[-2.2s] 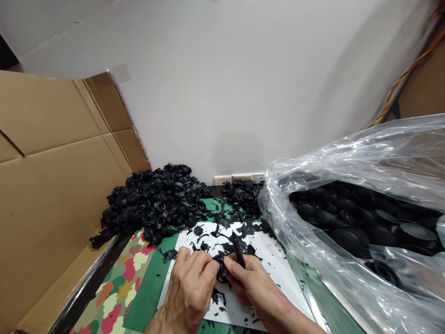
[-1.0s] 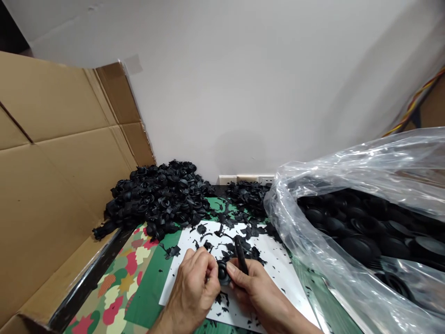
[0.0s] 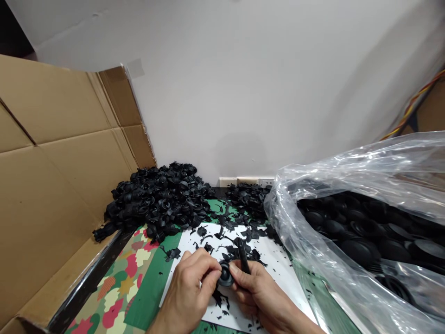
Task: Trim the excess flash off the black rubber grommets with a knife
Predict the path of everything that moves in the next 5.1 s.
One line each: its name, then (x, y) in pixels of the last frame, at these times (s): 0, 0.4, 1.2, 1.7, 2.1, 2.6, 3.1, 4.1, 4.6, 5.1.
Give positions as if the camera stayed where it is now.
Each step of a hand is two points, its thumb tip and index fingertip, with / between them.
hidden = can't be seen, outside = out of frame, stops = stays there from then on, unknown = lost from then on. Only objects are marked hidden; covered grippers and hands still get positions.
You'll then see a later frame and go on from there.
left hand: (216, 266)/(220, 279) (216, 269)/(221, 282) (196, 255)/(195, 272) (211, 260)/(212, 265) (218, 260)/(217, 281) (219, 261)/(220, 281) (217, 271)/(220, 275) (213, 272)/(224, 283) (211, 267)/(217, 279) (205, 271)/(205, 246)
right hand: (226, 258)/(236, 282) (221, 263)/(233, 281) (222, 262)/(230, 278) (225, 258)/(234, 279) (226, 257)/(231, 277) (225, 257)/(232, 281) (222, 260)/(228, 278) (219, 264)/(231, 280) (221, 261)/(231, 278) (227, 254)/(235, 278)

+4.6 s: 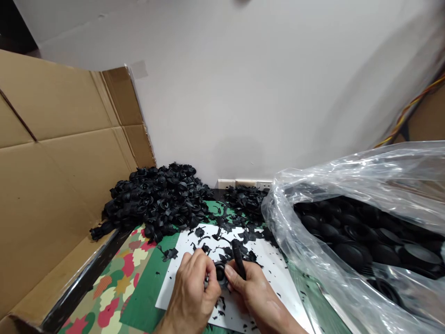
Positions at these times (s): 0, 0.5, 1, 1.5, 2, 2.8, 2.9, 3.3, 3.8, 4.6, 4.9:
black-handled trimming knife: (239, 261) (243, 255) (242, 256) (248, 253) (270, 251) (252, 263) (252, 262) (250, 264) (250, 265) (255, 251) (254, 255)
left hand: (208, 267)/(214, 279) (202, 271)/(203, 247) (224, 279)/(223, 255) (219, 270)/(221, 258) (217, 273)/(217, 256) (221, 279)/(218, 261) (220, 279)/(217, 260) (220, 282)/(220, 261) (221, 283)/(219, 264) (221, 276)/(219, 263) (222, 280)/(220, 261)
right hand: (218, 262)/(228, 279) (225, 255)/(232, 278) (226, 255)/(231, 279) (229, 249)/(229, 262) (253, 243)/(244, 260) (223, 263)/(224, 264) (222, 263)/(223, 264) (222, 263)/(223, 265) (222, 263)/(222, 266) (235, 247)/(235, 260) (225, 258)/(227, 260)

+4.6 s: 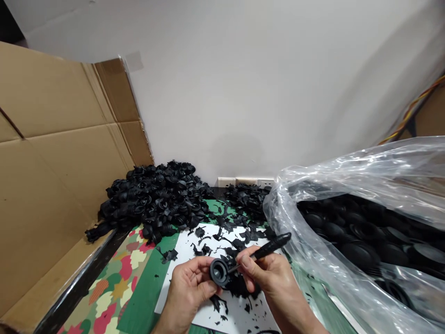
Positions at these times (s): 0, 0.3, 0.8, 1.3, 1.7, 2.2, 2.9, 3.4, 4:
black-handled trimming knife: (259, 253) (258, 258) (252, 265) (250, 257) (260, 251) (261, 250) (260, 253) (259, 253) (233, 259)
right hand: (238, 250)/(237, 263) (227, 262)/(229, 263) (225, 267)/(225, 269) (225, 261)/(227, 273) (238, 248)/(240, 261) (238, 244)/(240, 257) (233, 252)/(236, 261) (233, 255)/(236, 265) (222, 272)/(222, 271)

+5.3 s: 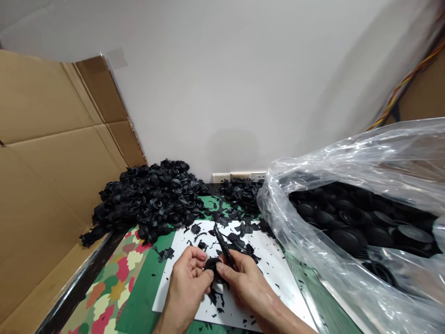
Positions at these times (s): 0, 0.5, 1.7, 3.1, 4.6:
black-handled trimming knife: (225, 249) (225, 251) (226, 249) (228, 248) (236, 244)
left hand: (211, 270)/(206, 257) (213, 269)/(212, 265) (216, 272)/(220, 260) (218, 276)/(220, 261) (217, 269)/(214, 257)
right hand: (215, 262)/(220, 268) (220, 261)/(220, 266) (220, 260)/(226, 270) (220, 262)/(224, 270) (224, 257)/(224, 256)

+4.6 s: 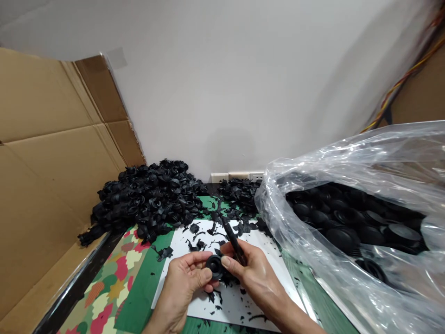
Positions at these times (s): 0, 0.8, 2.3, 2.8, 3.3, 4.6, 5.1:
black rubber grommet: (215, 267) (216, 272) (217, 279) (211, 268) (207, 266) (210, 271) (206, 269)
black-handled trimming knife: (234, 243) (218, 263) (215, 269) (251, 239) (241, 242) (246, 245) (243, 240)
left hand: (216, 268)/(213, 256) (217, 276)/(220, 270) (222, 276)/(218, 264) (211, 265)/(209, 257) (208, 263)/(205, 259) (209, 264)/(209, 259) (204, 264)/(203, 260)
right hand: (223, 255)/(223, 255) (228, 270)/(221, 278) (229, 277)/(221, 279) (236, 245)/(238, 254) (226, 249)/(226, 255) (233, 253)/(233, 259) (228, 245)/(227, 254)

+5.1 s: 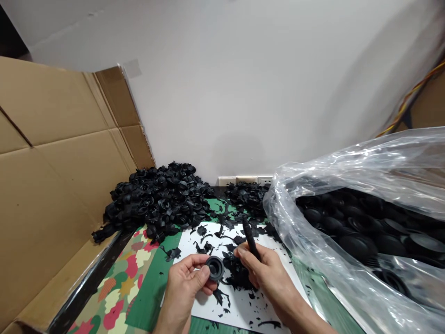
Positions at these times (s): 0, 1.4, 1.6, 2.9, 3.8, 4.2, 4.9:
black-handled trimming knife: (252, 242) (235, 256) (237, 253) (235, 249) (260, 237) (260, 251) (251, 261)
left hand: (212, 263)/(211, 260) (225, 280)/(220, 257) (225, 283)/(225, 258) (217, 268)/(215, 261) (215, 272)/(214, 270) (215, 274)/(214, 270) (216, 277)/(218, 276)
right hand: (237, 247)/(235, 256) (220, 264)/(227, 279) (223, 260)/(231, 278) (221, 258)/(233, 275) (248, 238)/(240, 247) (244, 244)/(246, 261) (225, 267)/(229, 264)

